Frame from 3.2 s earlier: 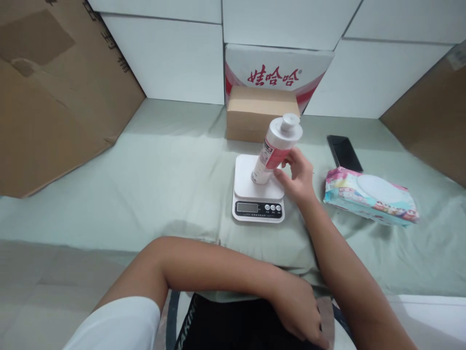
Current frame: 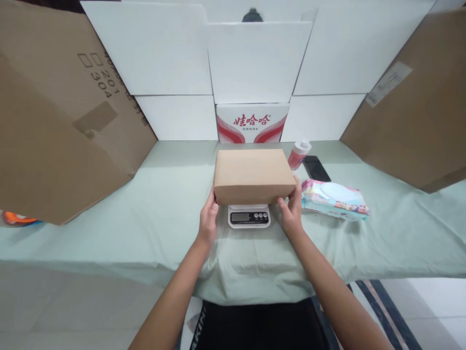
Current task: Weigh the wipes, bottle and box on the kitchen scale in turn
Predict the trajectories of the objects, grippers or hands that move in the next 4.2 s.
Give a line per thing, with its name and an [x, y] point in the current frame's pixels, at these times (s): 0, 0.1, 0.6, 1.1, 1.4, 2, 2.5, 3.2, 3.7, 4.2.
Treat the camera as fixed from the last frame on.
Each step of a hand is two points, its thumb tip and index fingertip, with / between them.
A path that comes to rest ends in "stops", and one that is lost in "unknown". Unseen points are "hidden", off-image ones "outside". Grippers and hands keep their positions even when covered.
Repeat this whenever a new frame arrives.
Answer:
white bottle with pink label: [297, 157] [297, 157] [297, 157] [297, 157] [297, 157] [297, 157] [297, 157] [295, 156] [253, 172] [295, 156]
small brown cardboard box: [253, 175] [253, 175] [253, 171] [247, 151] [246, 149] [247, 147] stops
left hand: [216, 202]/[216, 184] [215, 203]/[213, 183] [214, 204]/[211, 183] [221, 163]/[223, 148] [217, 163]/[219, 155] [224, 163]/[226, 157] [229, 165]/[226, 153] [224, 159]/[221, 152] stops
right hand: [277, 198]/[290, 176] [279, 198]/[293, 176] [283, 198]/[295, 175] [265, 161]/[274, 149] [266, 166]/[271, 160] [264, 164]/[265, 158] [262, 163]/[265, 153] [279, 164]/[287, 160] [244, 189]/[248, 177] [286, 160]/[286, 168]

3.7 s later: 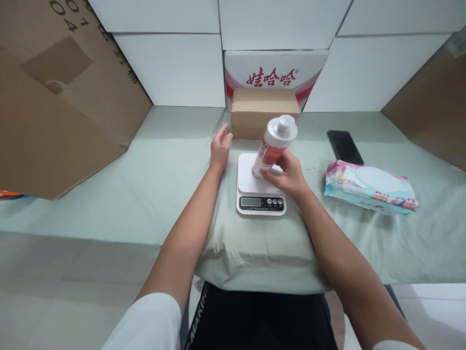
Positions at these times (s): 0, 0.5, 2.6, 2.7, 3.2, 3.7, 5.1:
white bottle with pink label: [272, 149] [334, 129] stops
small brown cardboard box: [264, 113] [264, 113] [264, 113] [264, 113] [266, 112] [264, 112] [276, 154]
left hand: [233, 131]/[230, 123] [230, 130]/[228, 122] [232, 133]/[231, 123] [235, 133]/[234, 124] [240, 138]/[239, 124] [222, 127]/[229, 122] [220, 189]/[226, 171]
right hand: [260, 171]/[264, 156] [316, 135]/[314, 146] [287, 145]/[310, 118] [287, 138]/[296, 123] [287, 129]/[299, 122] [287, 132]/[291, 115] [312, 182]/[327, 149]

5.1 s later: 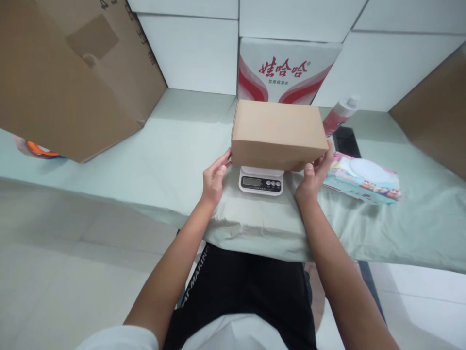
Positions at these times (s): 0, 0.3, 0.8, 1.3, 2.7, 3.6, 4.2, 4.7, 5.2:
white bottle with pink label: [336, 119] [336, 119] [336, 119] [336, 119] [276, 132] [274, 136] [277, 133] [321, 122] [324, 117]
small brown cardboard box: [278, 136] [279, 122] [275, 108] [274, 107] [272, 101] stops
left hand: [226, 164]/[232, 151] [229, 150]/[233, 135] [241, 117]/[242, 110] [240, 119]/[243, 113] [244, 118]/[241, 108] [243, 118]/[241, 107] [243, 118]/[241, 108] [242, 120]/[241, 109] [242, 113]/[226, 93]
right hand: [307, 165]/[325, 138] [308, 156]/[332, 128] [301, 122]/[307, 110] [294, 130]/[306, 113] [259, 152]/[264, 140] [310, 124]/[301, 125] [267, 146]/[273, 143] [306, 128]/[316, 122] [311, 127]/[360, 102]

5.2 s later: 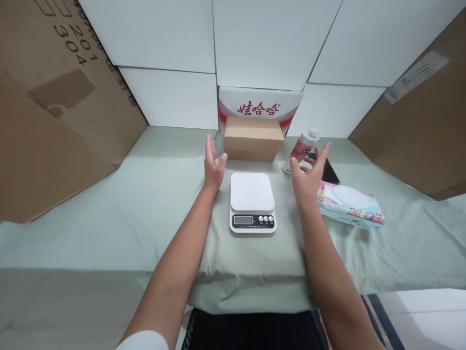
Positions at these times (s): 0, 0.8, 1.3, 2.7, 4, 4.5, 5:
colorful pack of wet wipes: [350, 204] [347, 202] [256, 183] [256, 183] [354, 211] [352, 205] [352, 205]
left hand: [226, 151]/[209, 132] [322, 212]/[337, 173] [244, 200]/[241, 167] [214, 173]/[200, 180] [331, 223]/[338, 182] [329, 295]/[319, 285] [299, 334]/[291, 331]
right hand: [292, 161]/[330, 139] [344, 214]/[363, 185] [264, 195]/[272, 164] [309, 168]/[318, 185] [358, 222]/[370, 194] [317, 180]/[338, 157] [279, 166]/[286, 159]

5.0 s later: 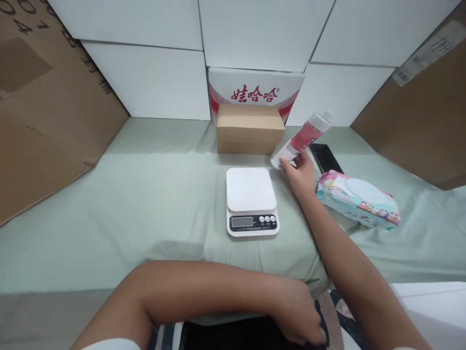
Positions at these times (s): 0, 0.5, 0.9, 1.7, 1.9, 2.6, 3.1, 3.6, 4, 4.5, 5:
white bottle with pink label: [303, 139] [261, 163] [261, 164] [261, 163] [261, 163] [313, 143] [320, 143] stops
small brown cardboard box: [250, 129] [250, 129] [250, 129] [250, 129] [250, 129] [250, 129] [250, 129] [247, 123] [257, 162] [257, 166] [257, 166]
left hand: [305, 339]/[297, 336] [306, 339]/[297, 335] [306, 340]/[295, 334] [301, 340]/[289, 335] [302, 340]/[290, 334] [304, 338]/[293, 333] [287, 175]/[281, 181] [222, 130]/[222, 122] [206, 201]/[211, 174] [189, 199]/[192, 168] [185, 158]/[190, 156]
right hand: [280, 159]/[288, 151] [250, 192]/[252, 174] [285, 158]/[298, 174] [266, 183]/[261, 174] [251, 190]/[251, 176] [296, 159]/[307, 151] [290, 157]/[309, 139] [265, 136]/[284, 116] [286, 195]/[320, 156] [308, 198]/[330, 164] [321, 171]/[316, 149]

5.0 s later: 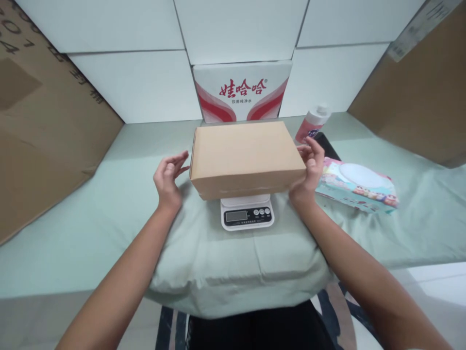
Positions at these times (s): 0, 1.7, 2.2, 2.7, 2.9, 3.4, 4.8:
white bottle with pink label: [309, 128] [309, 128] [309, 128] [309, 128] [309, 128] [309, 128] [275, 135]
small brown cardboard box: [246, 159] [242, 159] [243, 159] [242, 151] [241, 141] [240, 128] [234, 123]
right hand: [308, 160]/[303, 138] [298, 159]/[281, 153] [292, 159]/[278, 154] [298, 162]/[291, 142] [274, 168]/[283, 141] [266, 142]/[270, 128] [255, 159]/[263, 146]

